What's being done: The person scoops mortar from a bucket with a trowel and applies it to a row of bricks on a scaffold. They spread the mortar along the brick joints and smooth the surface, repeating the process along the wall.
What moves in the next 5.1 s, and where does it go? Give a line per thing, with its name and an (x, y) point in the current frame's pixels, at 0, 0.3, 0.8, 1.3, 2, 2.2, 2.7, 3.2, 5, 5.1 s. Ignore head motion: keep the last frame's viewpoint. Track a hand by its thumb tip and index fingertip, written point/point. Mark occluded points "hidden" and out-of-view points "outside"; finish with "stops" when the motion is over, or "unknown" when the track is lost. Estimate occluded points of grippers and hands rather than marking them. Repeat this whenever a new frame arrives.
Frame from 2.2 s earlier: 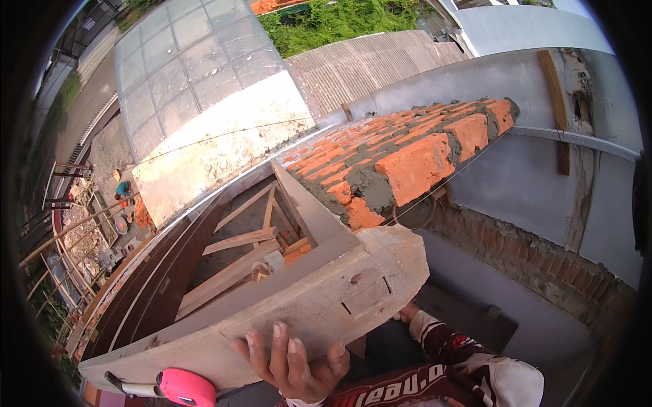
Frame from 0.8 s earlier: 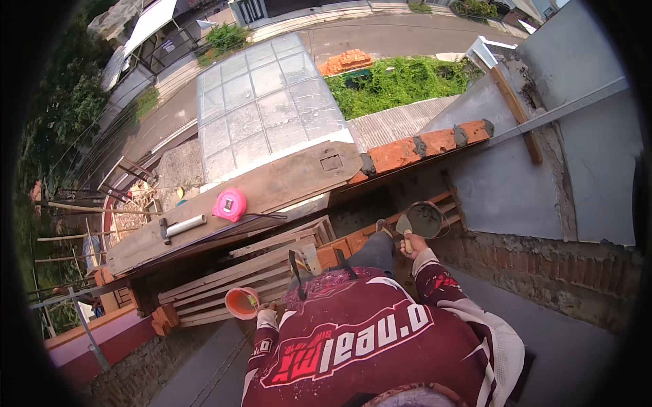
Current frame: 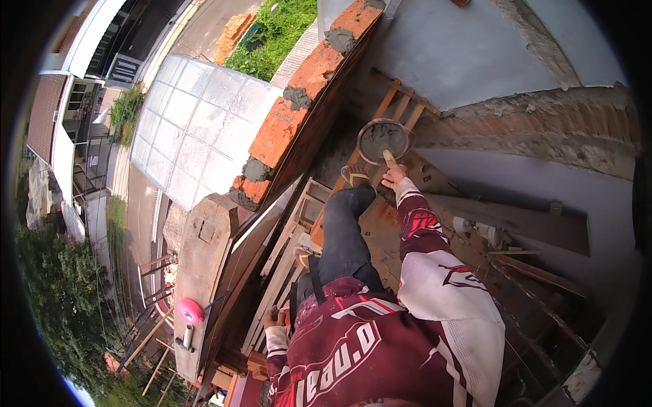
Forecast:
thin white guide string: hidden hidden hidden hidden hidden hidden (362, 40) (384, 14) (370, 29) (368, 30)
left hand: (281, 309)/(275, 306) (283, 307)/(276, 305) (286, 295)/(282, 293) (283, 302)/(282, 301) (319, 255)/(311, 247) (328, 229)/(318, 220) (376, 68)/(373, 59) (377, 12)/(376, 5) (353, 30)/(347, 32) (350, 31)/(343, 32)
right hand: (387, 160)/(387, 166) (367, 198)/(376, 197) (360, 223)/(365, 224) (382, 175)/(377, 186) (388, 13)/(387, 15) (388, 10)/(388, 11) (404, 20)/(401, 24) (403, 8)/(400, 6) (404, 25)/(405, 25) (404, 25)/(405, 25)

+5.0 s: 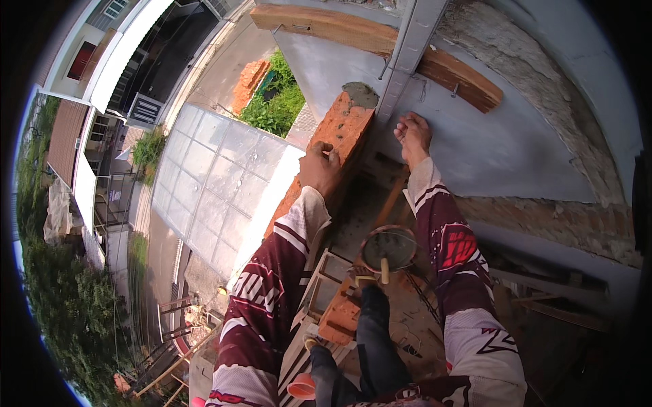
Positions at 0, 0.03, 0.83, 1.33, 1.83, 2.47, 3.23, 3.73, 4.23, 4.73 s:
left hand: (334, 151)/(328, 150) (331, 153)/(323, 152) (332, 357)/(327, 347) (307, 393)/(306, 392) (345, 404)/(349, 403) outside outside outside outside outside
right hand: (407, 117)/(408, 114) (407, 117)/(408, 114) (382, 304)/(386, 309) (251, 392)/(247, 385) (210, 392)/(187, 380) (211, 379)/(188, 367) (212, 377)/(191, 366) (214, 379)/(192, 367) (189, 377)/(177, 367) outside

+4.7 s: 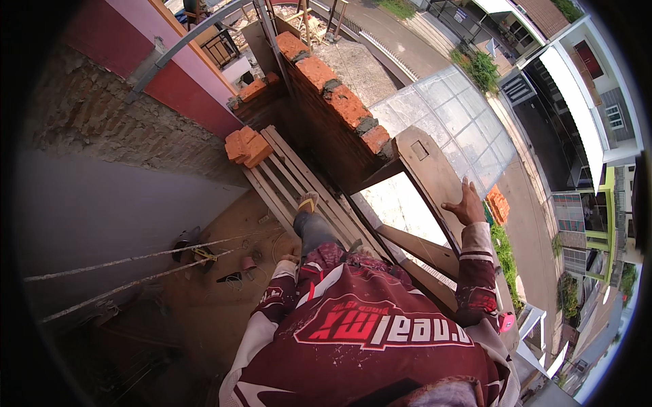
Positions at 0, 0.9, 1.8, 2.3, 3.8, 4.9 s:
left hand: (297, 259)/(297, 259) (239, 198)/(239, 200) (253, 178)/(255, 179) (267, 64)/(269, 65) (277, 43)/(276, 46) (276, 46)/(276, 49)
right hand: (447, 205)/(467, 179) (443, 225)/(466, 195) (438, 224)/(462, 193) (382, 183)/(401, 174) (278, 44)/(278, 49) (280, 58)/(284, 58)

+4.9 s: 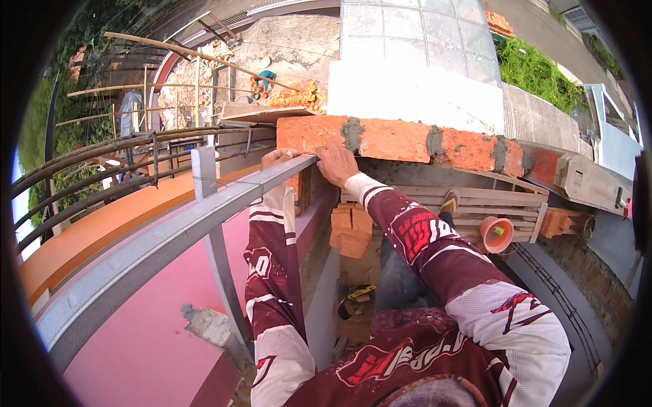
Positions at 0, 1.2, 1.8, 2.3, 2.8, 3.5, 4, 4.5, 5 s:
thin white guide string: (397, 175) (399, 178) (397, 189) (403, 194) (401, 189) (400, 187) (403, 187) (405, 184) (408, 180)
left hand: (292, 151)/(295, 151) (285, 156)/(289, 159) (257, 172)/(264, 168) (250, 178)/(257, 176) (250, 179)/(251, 183) (247, 183)/(251, 184) (257, 183)/(261, 178) (259, 173)/(263, 173) (260, 173)/(262, 173)
right hand: (321, 160)/(322, 154) (312, 159)/(314, 162) (294, 170)/(296, 171) (301, 175)/(300, 179) (309, 174)/(310, 180) (310, 175)/(310, 180) (317, 176)/(318, 179) (322, 179)/(321, 182) (321, 173)/(323, 177)

